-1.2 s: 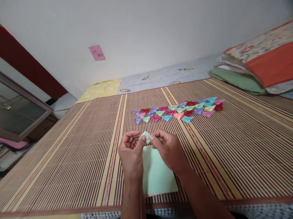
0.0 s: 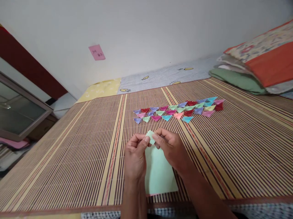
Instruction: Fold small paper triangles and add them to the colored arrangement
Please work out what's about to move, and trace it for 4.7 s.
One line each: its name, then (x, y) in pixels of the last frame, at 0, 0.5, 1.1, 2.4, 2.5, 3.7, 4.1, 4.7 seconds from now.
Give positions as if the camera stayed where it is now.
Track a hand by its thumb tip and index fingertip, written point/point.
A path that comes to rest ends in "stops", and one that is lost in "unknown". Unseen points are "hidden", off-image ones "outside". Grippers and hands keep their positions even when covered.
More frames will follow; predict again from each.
small folded light green paper triangle: (151, 137) (151, 139) (152, 133) (145, 134) stops
left hand: (150, 136)/(148, 140) (149, 135)/(148, 138) (152, 135)/(148, 134) (146, 138)/(144, 135) stops
right hand: (153, 135)/(154, 143) (159, 130)/(159, 143) (155, 135)/(155, 138) (152, 137)/(149, 138) (153, 135)/(150, 137) (150, 137)/(152, 138) (151, 137)/(154, 138) (151, 135)/(153, 134)

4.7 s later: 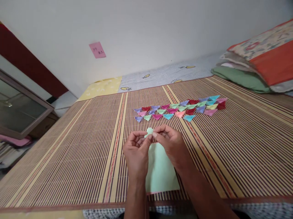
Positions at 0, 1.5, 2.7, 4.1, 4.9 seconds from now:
small folded light green paper triangle: (149, 132) (149, 133) (154, 132) (151, 133) (151, 140)
left hand: (154, 134)/(147, 134) (151, 134)/(143, 132) (152, 133)/(157, 142) (150, 133)/(152, 141) (153, 138)/(153, 139)
right hand: (153, 133)/(154, 133) (153, 133)/(153, 139) (156, 133)/(161, 142) (154, 135)/(157, 146) (155, 136)/(152, 138)

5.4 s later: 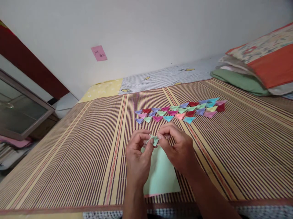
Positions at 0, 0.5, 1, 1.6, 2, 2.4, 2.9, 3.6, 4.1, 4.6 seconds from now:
small folded light green paper triangle: (154, 141) (155, 139) (160, 137) (161, 137) (161, 138) (161, 138) (154, 133) (165, 147) (170, 155) (158, 146)
left hand: (153, 138)/(154, 140) (153, 139)/(156, 141) (156, 139)/(160, 140) (159, 139)/(163, 140) (161, 140)/(165, 141) (162, 140)/(167, 140) (152, 136)/(153, 135) (161, 143)/(166, 139) (167, 154)/(171, 158) (159, 143)/(159, 147)
right hand: (161, 133)/(160, 139) (162, 136)/(159, 135) (169, 134)/(164, 134) (166, 137)/(159, 135) (169, 136)/(163, 141) (168, 138)/(163, 143) (166, 133)/(162, 123) (167, 142)/(171, 146) (165, 147)/(167, 153) (161, 142)/(160, 145)

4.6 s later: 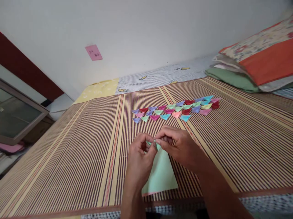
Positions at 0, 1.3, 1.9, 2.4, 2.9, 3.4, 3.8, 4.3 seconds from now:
small folded light green paper triangle: (155, 145) (151, 140) (152, 140) (157, 138) (161, 134) (162, 133) (155, 136) (159, 134)
left hand: (156, 141)/(156, 146) (154, 139)/(154, 142) (153, 137)/(153, 143) (152, 138)/(156, 140) (157, 139)/(162, 139) (158, 139)/(163, 138) (157, 136)/(154, 135) (156, 139)/(162, 139)
right hand: (158, 140)/(157, 144) (158, 136)/(158, 141) (159, 136)/(160, 141) (162, 137)/(157, 135) (167, 136)/(159, 133) (165, 134)/(160, 130) (159, 136)/(156, 132) (163, 133)/(160, 135)

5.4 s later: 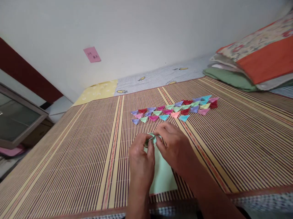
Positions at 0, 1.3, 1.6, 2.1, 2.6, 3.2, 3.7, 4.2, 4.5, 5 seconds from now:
small folded light green paper triangle: (152, 139) (148, 143) (149, 143) (144, 143) (145, 142) (190, 119) (198, 112) (161, 123) stops
left hand: (151, 140)/(155, 141) (142, 135)/(153, 130) (143, 136)/(152, 130) (137, 135)/(149, 129) (139, 135)/(149, 130) (127, 134)/(133, 130) (129, 135)/(132, 131) (125, 137)/(126, 133) stops
right hand: (160, 136)/(155, 138) (154, 140)/(151, 143) (153, 141)/(150, 142) (154, 144)/(151, 149) (153, 144)/(153, 152) (195, 120)/(194, 125) (197, 111)/(198, 111) (161, 123)/(162, 120) unknown

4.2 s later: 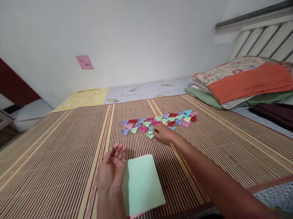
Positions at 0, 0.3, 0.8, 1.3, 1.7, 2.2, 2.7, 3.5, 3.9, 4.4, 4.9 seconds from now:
left hand: (114, 149)/(116, 145) (115, 149)/(116, 146) (115, 148)/(116, 145) (115, 149)/(117, 146) (115, 149)/(117, 146) (115, 148)/(117, 146) (116, 149)/(118, 146) (115, 149)/(117, 146) (111, 149)/(113, 146) (108, 150)/(108, 147) (98, 153)/(98, 149)

